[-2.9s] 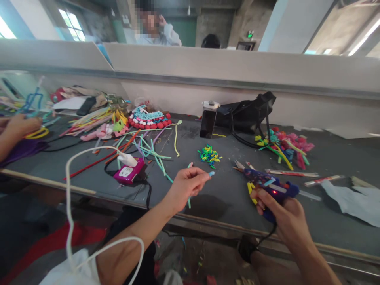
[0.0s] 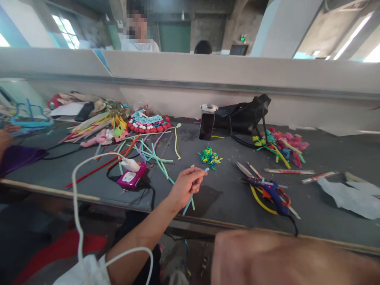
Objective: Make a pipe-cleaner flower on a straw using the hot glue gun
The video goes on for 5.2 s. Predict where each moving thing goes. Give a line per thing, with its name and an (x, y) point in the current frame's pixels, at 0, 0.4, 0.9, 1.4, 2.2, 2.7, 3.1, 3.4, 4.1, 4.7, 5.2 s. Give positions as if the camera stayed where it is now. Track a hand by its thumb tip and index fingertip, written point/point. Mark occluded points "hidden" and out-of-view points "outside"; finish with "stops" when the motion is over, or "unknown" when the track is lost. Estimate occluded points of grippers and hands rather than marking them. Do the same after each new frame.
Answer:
light blue straw: (193, 191) (197, 191) (194, 189) (195, 189) (197, 193) (199, 194) (202, 194) (205, 196) (204, 198) (204, 204) (204, 201)
short yellow pipe-cleaner piece: hidden hidden hidden hidden (226, 176) (222, 179) (218, 179) (215, 178) (217, 182) (219, 186) (227, 181)
left hand: (207, 171)/(207, 175) (209, 172)/(209, 176) (206, 170)/(206, 173) (207, 170)/(207, 174) (211, 174)/(209, 178) (213, 175)/(211, 180) (213, 174)/(212, 177) (216, 176)/(213, 179) (217, 178)/(214, 180) (221, 183)/(217, 185) (218, 182)/(215, 183)

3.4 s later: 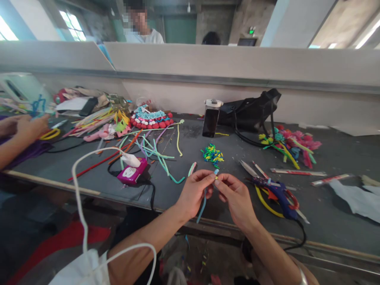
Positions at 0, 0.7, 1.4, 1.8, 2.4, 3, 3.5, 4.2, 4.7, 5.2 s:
light blue straw: (205, 196) (204, 197) (204, 203) (205, 201) (205, 200) (205, 200) (200, 196) stops
short yellow pipe-cleaner piece: (216, 177) (218, 181) (220, 185) (229, 180) (225, 182) (224, 182) (218, 173) (214, 165) stops
left hand: (218, 175)/(215, 178) (218, 177)/(215, 179) (223, 183)/(219, 184) (220, 181)/(217, 182) (222, 185)/(221, 187) (223, 186)/(221, 188) (217, 179)/(214, 182) (211, 172)/(211, 176) stops
right hand: (216, 180)/(216, 182) (218, 180)/(216, 182) (223, 185)/(222, 187) (234, 179)/(232, 182) (230, 180)/(229, 184) (229, 181)/(228, 184) (238, 170)/(235, 170) (236, 160)/(233, 162) (278, 184)/(290, 194) (272, 198)/(284, 200)

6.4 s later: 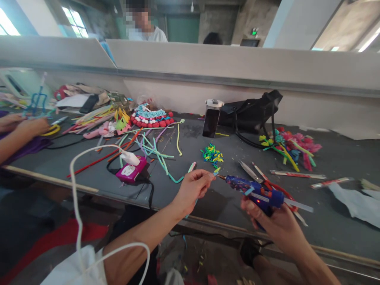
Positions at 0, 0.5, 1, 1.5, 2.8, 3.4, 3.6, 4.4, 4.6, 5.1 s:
blue hot glue gun: (260, 194) (260, 194) (258, 194) (258, 194) (273, 192) (271, 190) (267, 190) (273, 193) stops
short yellow pipe-cleaner piece: (217, 170) (218, 171) (219, 171) (219, 171) (217, 169) (212, 165) (212, 164) (210, 163) (209, 163) (216, 168)
left hand: (215, 174)/(215, 180) (217, 176)/(214, 181) (217, 175)/(214, 182) (217, 175)/(215, 182) (216, 174)/(213, 180) (211, 170)/(210, 175) (211, 169)/(209, 175) (209, 168)/(208, 174) (208, 168)/(207, 174) (215, 173)/(213, 178)
right hand: (246, 203)/(244, 205) (244, 200)/(244, 200) (244, 200)/(243, 200) (244, 201)/(245, 205) (259, 195)/(262, 189) (264, 197)/(268, 187) (266, 197)/(267, 185) (223, 155)/(223, 157) (227, 155)/(227, 159) (222, 186)/(228, 182)

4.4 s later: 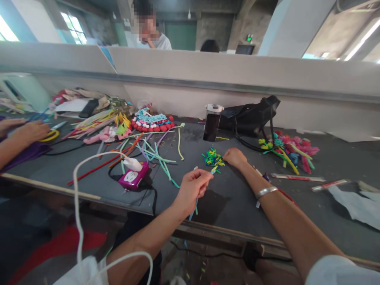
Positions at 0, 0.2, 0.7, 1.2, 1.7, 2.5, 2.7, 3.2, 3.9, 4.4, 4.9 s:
light blue straw: (199, 195) (199, 196) (205, 199) (208, 202) (206, 202) (209, 205) stops
short yellow pipe-cleaner piece: (214, 169) (214, 168) (220, 173) (225, 180) (219, 173) (227, 183) (228, 185) (229, 187) (229, 188) (227, 183) (230, 187)
short yellow pipe-cleaner piece: hidden hidden (226, 190) (222, 189) (217, 189) (230, 188) stops
left hand: (213, 173)/(212, 179) (213, 173)/(212, 179) (220, 178)/(218, 183) (226, 185)/(222, 187) (220, 179)/(215, 183) (225, 188)/(223, 191) (226, 190)/(224, 193) (226, 190)/(224, 194) (227, 190)/(225, 195) (226, 189)/(222, 192) (227, 190)/(225, 194)
right hand: (225, 159)/(225, 160) (229, 159)/(229, 163) (228, 192)/(232, 187) (221, 193)/(228, 191) (230, 195)/(231, 191) (236, 190)/(233, 192) (235, 190)/(233, 192) (235, 190)/(234, 193) (235, 190)/(234, 194) (238, 190)/(236, 189) (237, 190)/(235, 193)

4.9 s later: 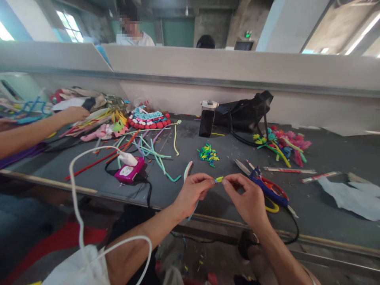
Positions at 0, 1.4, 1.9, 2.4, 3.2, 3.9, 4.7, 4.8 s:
blue hot glue gun: (266, 188) (266, 188) (266, 188) (259, 186) (255, 187) (247, 188) stops
light blue straw: (199, 197) (200, 197) (197, 194) (193, 192) stops
short yellow pipe-cleaner piece: (219, 178) (219, 175) (214, 168) (210, 165) (210, 165) (212, 168) stops
short yellow pipe-cleaner piece: (220, 180) (221, 178) (216, 169) (212, 166) (211, 166) (214, 168) stops
left hand: (216, 181)/(214, 185) (217, 180)/(215, 183) (212, 173)/(213, 180) (208, 170)/(207, 178) (208, 169)/(207, 177) (210, 171)/(209, 178) stops
right hand: (225, 181)/(224, 184) (230, 179)/(227, 180) (235, 177)/(232, 178) (261, 189)/(265, 178) unknown

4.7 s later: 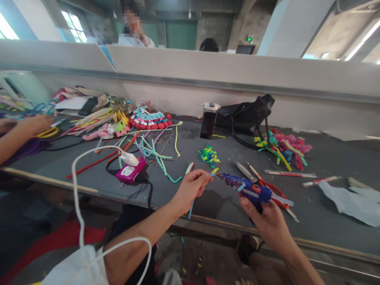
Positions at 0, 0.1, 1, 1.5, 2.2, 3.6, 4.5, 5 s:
blue hot glue gun: (250, 191) (250, 191) (265, 185) (261, 186) stops
light blue straw: (195, 195) (195, 195) (194, 192) (191, 188) (189, 187) (191, 188) (196, 193) (197, 195)
short yellow pipe-cleaner piece: (214, 170) (214, 170) (212, 167) (205, 161) (203, 160) (204, 163) (209, 167) (210, 168)
short yellow pipe-cleaner piece: (216, 171) (216, 171) (214, 168) (206, 162) (204, 161) (206, 163) (211, 168) (212, 169)
left hand: (213, 173)/(211, 181) (213, 173)/(211, 181) (209, 171)/(208, 178) (203, 164)/(204, 172) (201, 163)/(202, 170) (204, 166)/(204, 173) (209, 170)/(206, 177) (211, 173)/(207, 178)
right hand: (241, 198)/(238, 195) (242, 198)/(238, 195) (260, 191)/(268, 186) (258, 187)/(267, 182) (220, 158)/(218, 160) (224, 166)/(222, 166) (206, 179)/(210, 176) (210, 179)/(208, 181)

